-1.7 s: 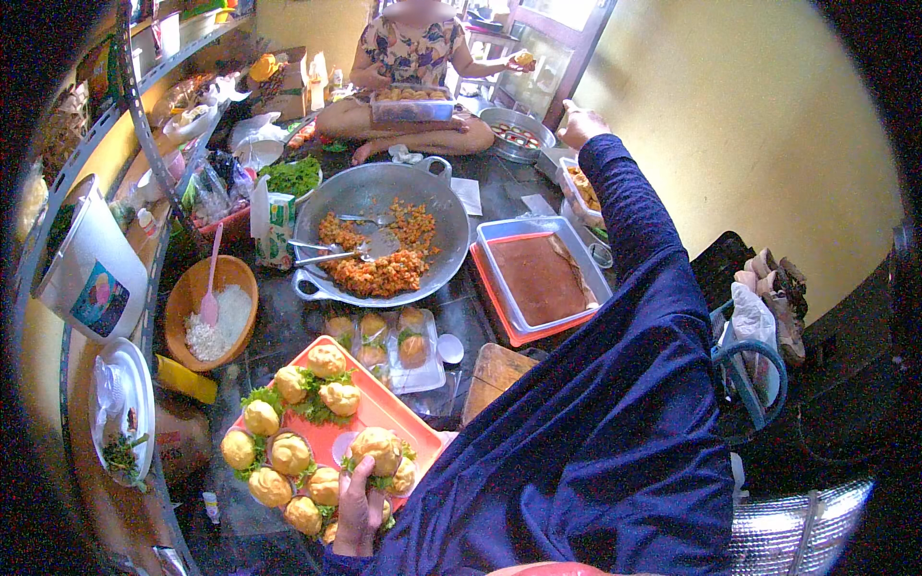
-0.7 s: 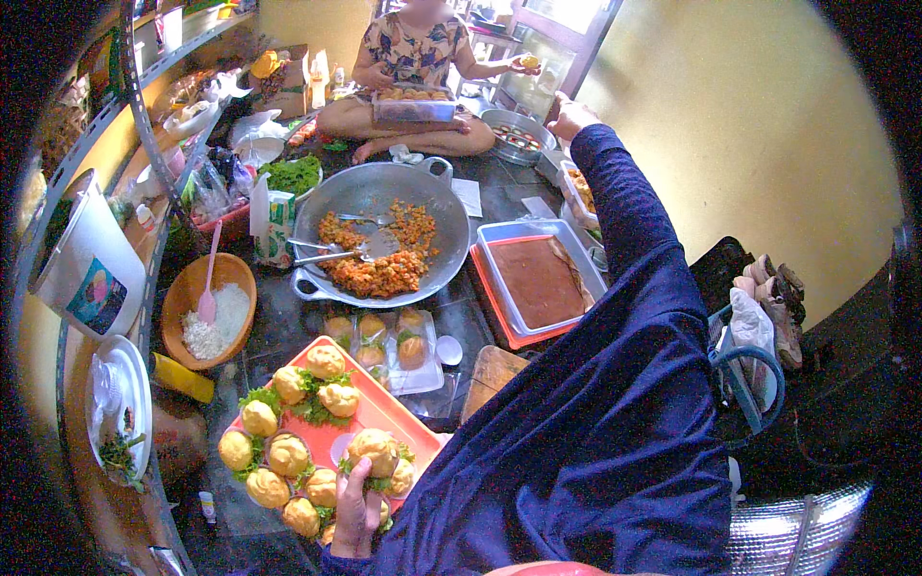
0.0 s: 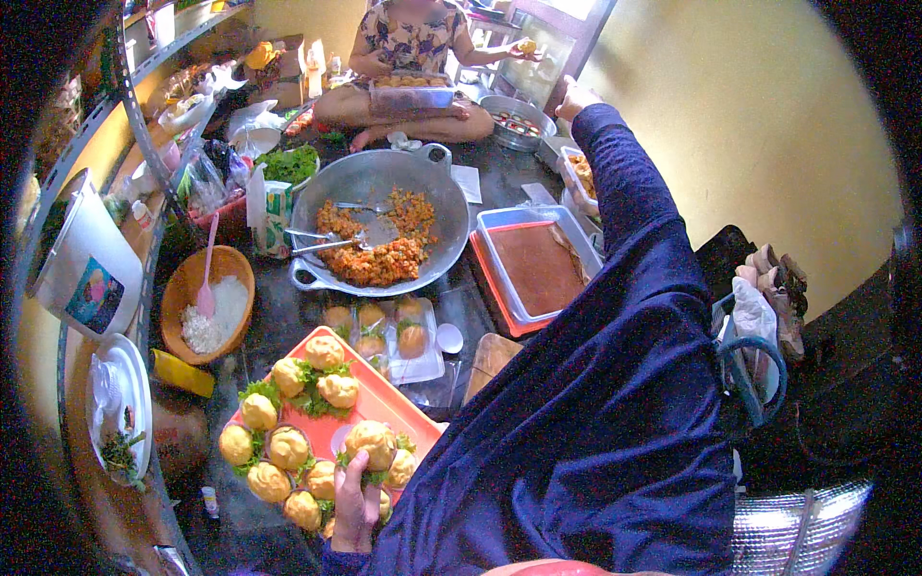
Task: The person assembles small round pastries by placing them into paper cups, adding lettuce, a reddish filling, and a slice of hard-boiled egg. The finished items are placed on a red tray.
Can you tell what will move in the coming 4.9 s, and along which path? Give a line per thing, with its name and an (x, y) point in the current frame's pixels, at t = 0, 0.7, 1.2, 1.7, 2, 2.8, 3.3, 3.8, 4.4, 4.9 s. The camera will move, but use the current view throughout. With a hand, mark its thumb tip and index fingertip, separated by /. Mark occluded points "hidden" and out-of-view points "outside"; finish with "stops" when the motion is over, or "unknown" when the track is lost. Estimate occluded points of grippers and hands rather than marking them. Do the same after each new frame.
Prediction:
round golden pastry with lettuce: (370, 445) (368, 445) (369, 446) (369, 446) (370, 446) (358, 448) (357, 449) stops
left hand: (364, 454)/(364, 429) (363, 455)/(364, 431) (363, 454)/(364, 430) (363, 455)/(362, 431) (364, 455)/(361, 430) (353, 460)/(348, 439) (348, 460)/(349, 442) (346, 463)/(344, 445) (338, 463)/(349, 451) (345, 466)/(342, 446)
right hand: (557, 110)/(566, 76) (564, 106)/(574, 71) (557, 99)/(561, 76) (559, 111)/(567, 77) (553, 110)/(563, 76) (500, 82)/(505, 69) (523, 83)/(535, 66) (500, 79)/(499, 64) (477, 97)/(472, 86) (492, 118)/(496, 105)

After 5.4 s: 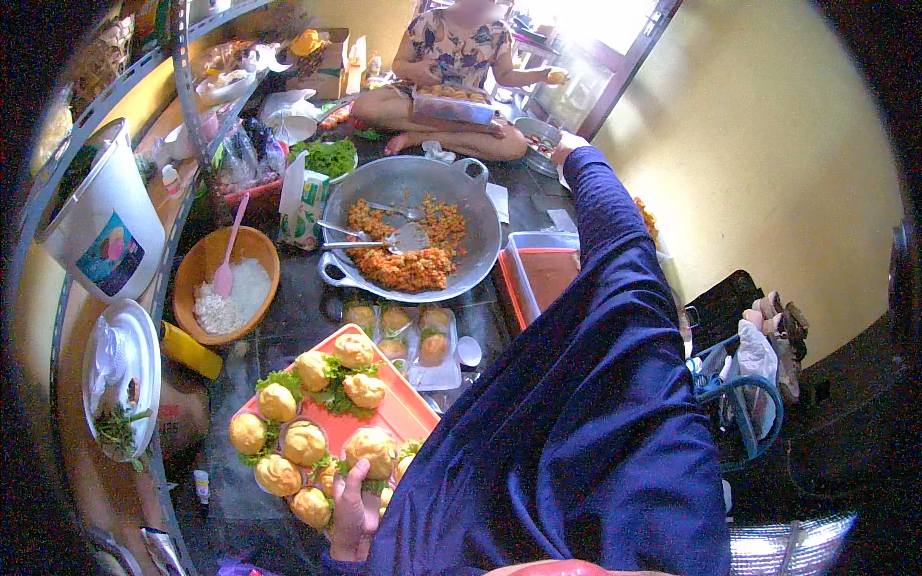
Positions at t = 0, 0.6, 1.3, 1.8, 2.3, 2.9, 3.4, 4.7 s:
left hand: (363, 464)/(360, 445) (367, 467)/(362, 450) (366, 465)/(360, 444) (366, 463)/(363, 441) (363, 461)/(369, 445) (368, 463)/(363, 440) (366, 463)/(363, 441) (375, 463)/(380, 441)
right hand: (555, 149)/(557, 144) (562, 125)/(561, 115) (544, 117)/(544, 111) (547, 111)/(554, 99) (552, 114)/(557, 105) (535, 113)/(536, 93) (535, 120)/(538, 103) (517, 250)/(524, 213)

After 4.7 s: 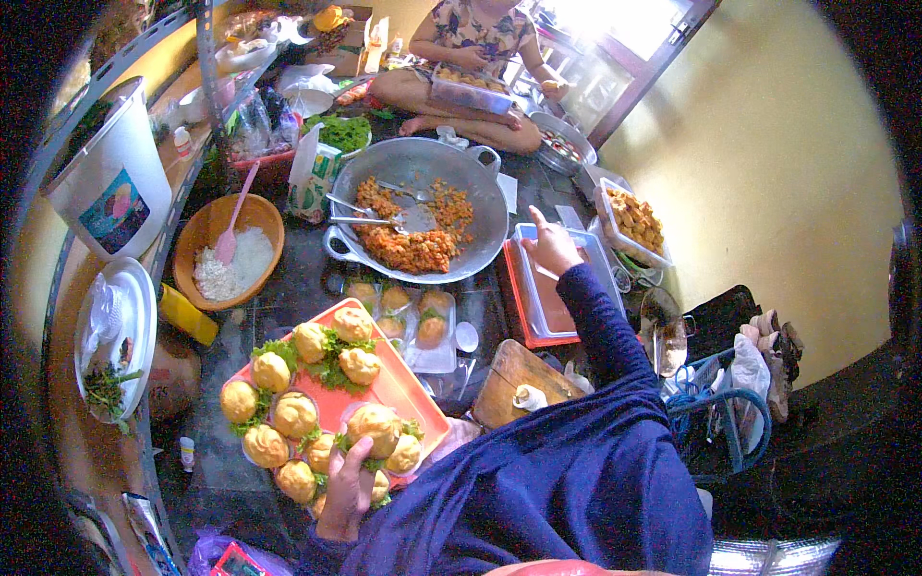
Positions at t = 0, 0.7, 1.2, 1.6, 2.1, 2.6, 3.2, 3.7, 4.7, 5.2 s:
round golden pastry with lettuce: (373, 431) (383, 429) (394, 432) stops
left hand: (365, 440)/(372, 419) (381, 439)/(377, 412) (391, 443)/(387, 411) (390, 441)/(387, 412) (391, 440)/(387, 411) (390, 436)/(395, 413) (391, 436)/(398, 411) (390, 437)/(395, 413) stops
right hand: (523, 241)/(534, 205) (515, 329)/(524, 297) (496, 363)/(498, 341) (481, 378)/(480, 359) (477, 381)/(474, 362) (475, 382)/(471, 365) (472, 386)/(470, 368) (472, 386)/(469, 370) (471, 389)/(468, 372) (469, 392)/(465, 377)

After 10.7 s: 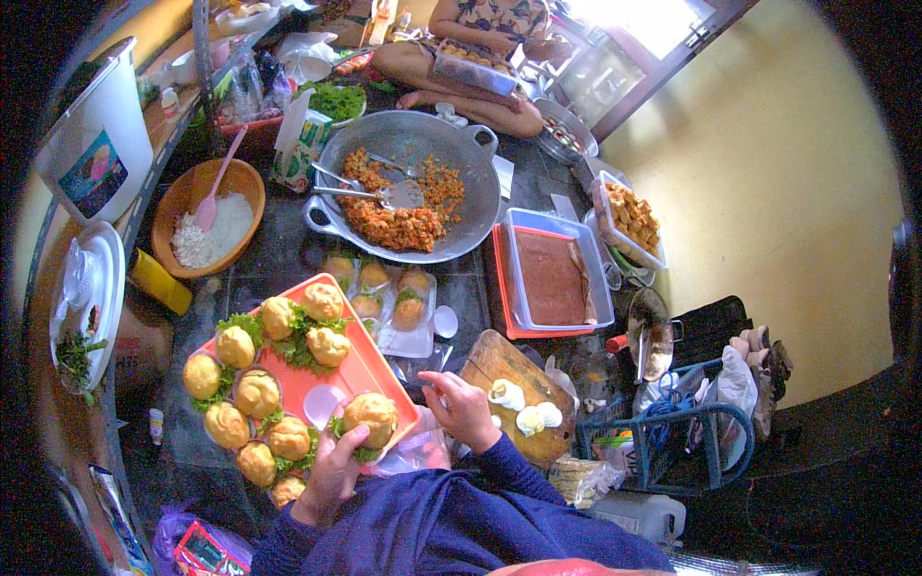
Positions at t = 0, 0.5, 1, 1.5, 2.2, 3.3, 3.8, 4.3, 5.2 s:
round golden pastry with lettuce: (369, 420) (369, 419) (370, 419) (369, 421) (370, 425) (398, 429) (397, 420) stops
left hand: (366, 429)/(364, 398) (367, 428)/(365, 398) (367, 428)/(364, 397) (366, 430)/(366, 398) (343, 416)/(363, 398) (369, 428)/(383, 407) (379, 433)/(389, 397) (387, 437)/(376, 387) (377, 417)/(370, 385)
right hand: (426, 391)/(423, 376) (425, 390)/(422, 374) (424, 391)/(421, 376) (432, 388)/(430, 373) (415, 436)/(414, 401) (401, 450)/(409, 402) (408, 440)/(407, 391) (407, 441)/(415, 392) (415, 430)/(421, 409)

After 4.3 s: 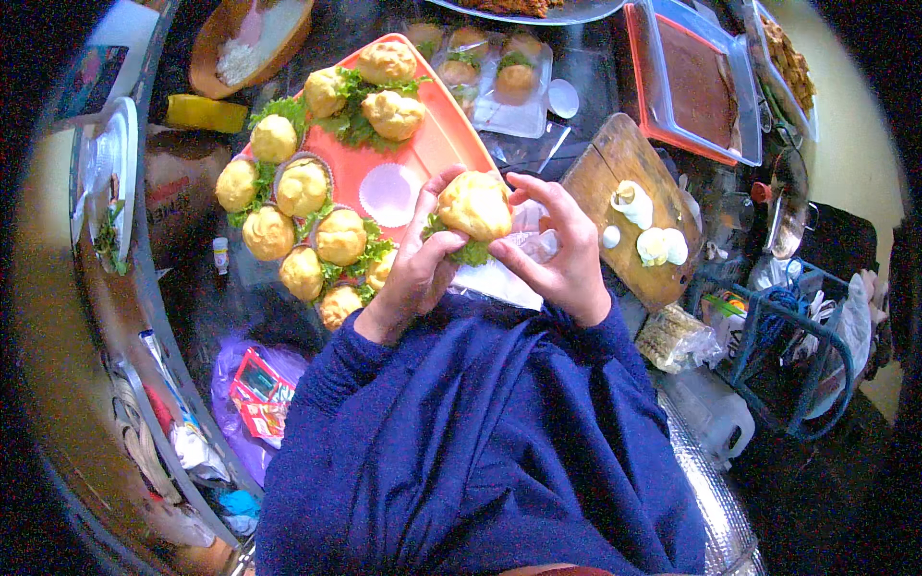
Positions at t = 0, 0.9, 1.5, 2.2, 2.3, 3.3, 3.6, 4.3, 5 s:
left hand: (465, 236)/(459, 167) (454, 207)/(452, 164) (458, 213)/(455, 179) (490, 250)/(474, 185) (497, 253)/(474, 187) (487, 233)/(468, 178) stops
right hand: (492, 243)/(511, 175) (506, 229)/(518, 201) (512, 215)/(515, 189) (502, 226)/(498, 198) (498, 227)/(497, 195) (530, 193)/(529, 168) (538, 188)/(536, 166) (533, 188)/(533, 167) (529, 189)/(530, 169)

